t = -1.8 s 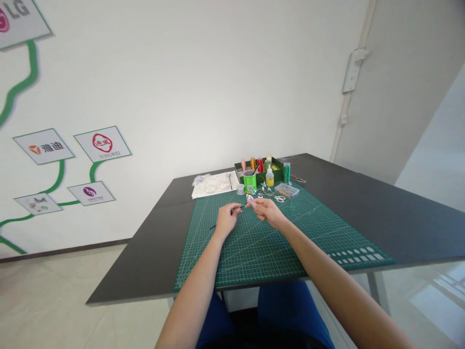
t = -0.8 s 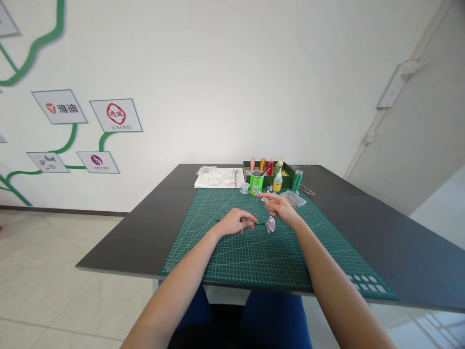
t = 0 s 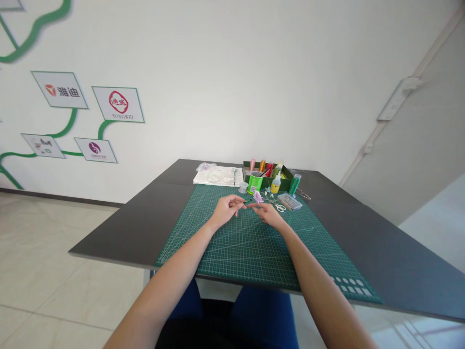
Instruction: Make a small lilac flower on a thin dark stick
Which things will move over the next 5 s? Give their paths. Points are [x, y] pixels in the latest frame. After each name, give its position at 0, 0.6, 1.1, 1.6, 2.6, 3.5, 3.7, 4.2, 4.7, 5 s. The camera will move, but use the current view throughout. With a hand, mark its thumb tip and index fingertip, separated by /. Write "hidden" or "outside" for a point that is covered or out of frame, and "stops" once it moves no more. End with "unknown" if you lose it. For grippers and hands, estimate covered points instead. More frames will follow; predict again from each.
lilac flower on a thin dark stick: [257, 197] [244, 191] [244, 197] [254, 213] [262, 224] [261, 206] [260, 204] [253, 197] [249, 193] [247, 191]
left hand: [245, 204]/[246, 202] [233, 199]/[237, 195] [233, 204]/[238, 201] [239, 214]/[246, 213] [247, 224]/[253, 223] [248, 212]/[247, 209] [247, 210]/[247, 205] [242, 205]/[243, 202] [240, 202]/[240, 199] [238, 201]/[238, 197]
right hand: [250, 209]/[246, 210] [249, 213]/[244, 215] [251, 215]/[246, 219] [258, 210]/[250, 209] [258, 209]/[250, 207] [255, 215]/[250, 214] [253, 214]/[247, 213] [252, 213]/[246, 212] [258, 208]/[251, 204] [265, 200]/[263, 198]

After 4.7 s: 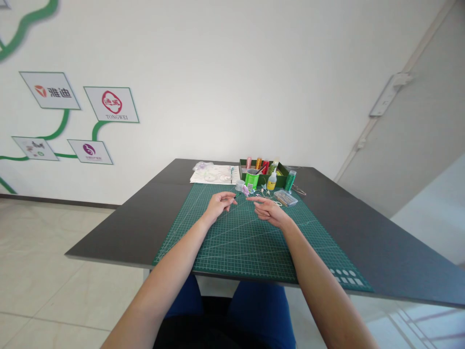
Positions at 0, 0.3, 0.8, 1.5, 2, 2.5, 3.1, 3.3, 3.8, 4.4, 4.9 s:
lilac flower on a thin dark stick: [245, 190] [243, 188] [245, 189] [245, 192] [245, 196] [244, 196] [246, 203] [247, 210] [255, 219] [262, 218] [259, 204]
left hand: [236, 200]/[236, 196] [235, 198]/[235, 195] [236, 198]/[237, 195] [235, 200]/[236, 197] [233, 202]/[237, 200] [232, 204]/[236, 201] [234, 208]/[240, 207] [234, 210]/[241, 209] [240, 218]/[246, 219] [247, 220]/[249, 218] [246, 210]/[246, 208]
right hand: [254, 205]/[247, 202] [261, 197]/[259, 195] [262, 196]/[261, 192] [245, 204]/[237, 203] [242, 210]/[234, 208] [241, 210]/[235, 210] [245, 208]/[238, 210] [247, 206]/[240, 207] [256, 200]/[248, 197] [255, 201]/[249, 199] [251, 207]/[246, 203]

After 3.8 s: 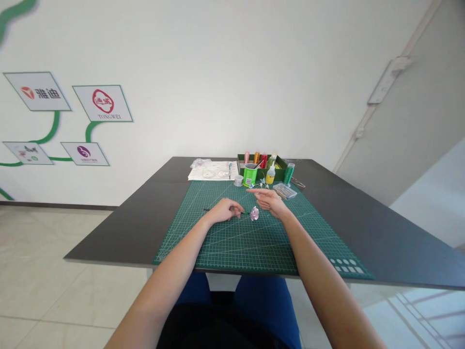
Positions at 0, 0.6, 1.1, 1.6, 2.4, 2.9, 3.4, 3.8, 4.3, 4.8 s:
lilac flower on a thin dark stick: [254, 213] [261, 213] [258, 199] [252, 189] [248, 185] [248, 185] stops
left hand: [239, 214]/[246, 214] [246, 215]/[249, 213] [246, 205]/[245, 203] [241, 197]/[242, 193] [238, 195]/[239, 191] [238, 195]/[240, 191] [234, 193]/[236, 189] stops
right hand: [255, 195]/[247, 192] [254, 196]/[248, 194] [250, 201]/[245, 199] [249, 204]/[244, 203] [248, 205]/[242, 204] stops

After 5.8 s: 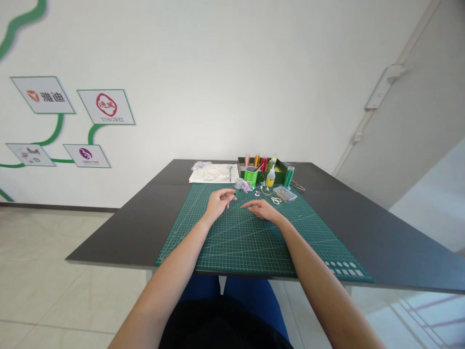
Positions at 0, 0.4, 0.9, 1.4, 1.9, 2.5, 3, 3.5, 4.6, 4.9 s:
lilac flower on a thin dark stick: [245, 186] [241, 186] [245, 198] [253, 211] [249, 209] [259, 224] [259, 212] [256, 206] [241, 182] [241, 183]
left hand: [234, 196]/[236, 192] [230, 196]/[234, 192] [233, 203]/[237, 201] [239, 213]/[243, 212] [235, 212]/[241, 211] [244, 223]/[248, 223] [245, 214]/[246, 213] [244, 209]/[244, 206] [232, 194]/[233, 190] [233, 195]/[233, 191]
right hand: [247, 209]/[241, 209] [247, 213]/[241, 213] [252, 209]/[246, 210] [255, 203]/[246, 200] [253, 214]/[244, 214] [256, 208]/[246, 206] [253, 205]/[244, 203] [252, 208]/[244, 206] [263, 194]/[263, 190] [271, 195]/[274, 185]

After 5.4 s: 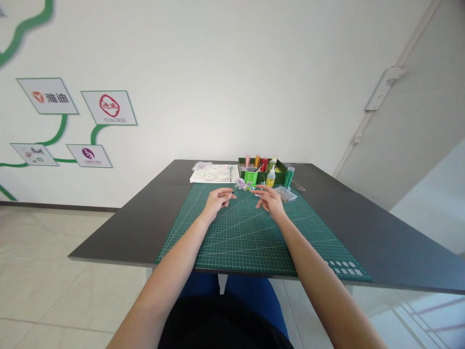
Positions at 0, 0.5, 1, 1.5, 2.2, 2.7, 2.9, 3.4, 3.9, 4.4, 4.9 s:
lilac flower on a thin dark stick: [241, 184] [246, 187] [243, 185] [242, 190] [243, 194] [245, 199] [247, 205] [251, 209] [254, 211] [257, 219] [259, 206]
left hand: [234, 196]/[234, 191] [237, 198]/[237, 194] [235, 196]/[235, 193] [233, 198]/[235, 195] [232, 200]/[235, 197] [233, 205]/[238, 203] [234, 206]/[239, 205] [237, 210]/[242, 210] [239, 212]/[245, 212] [243, 218]/[248, 218] [244, 211]/[246, 209]
right hand: [259, 196]/[256, 188] [244, 207]/[236, 201] [245, 204]/[239, 204] [244, 207]/[236, 206] [245, 207]/[237, 206] [246, 205]/[240, 205] [249, 203]/[242, 202] [252, 198]/[246, 195] [254, 196]/[249, 195] [255, 196]/[249, 194] [252, 199]/[248, 200]

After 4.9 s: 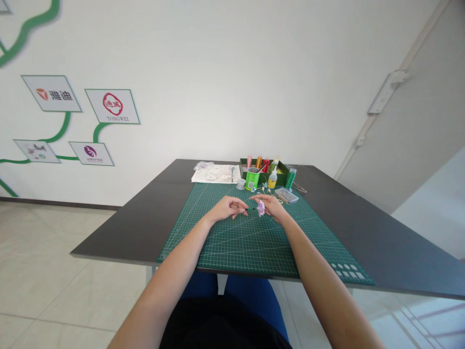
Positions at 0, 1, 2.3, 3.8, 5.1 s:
lilac flower on a thin dark stick: [261, 207] [248, 190] [249, 203] [256, 212] [260, 214]
left hand: [246, 212]/[248, 209] [238, 198]/[239, 195] [236, 207]/[242, 206] [241, 213]/[248, 206] [245, 215]/[251, 213]
right hand: [254, 200]/[249, 201] [248, 211]/[243, 212] [250, 213]/[242, 215] [256, 209]/[244, 201] [260, 204]/[249, 201]

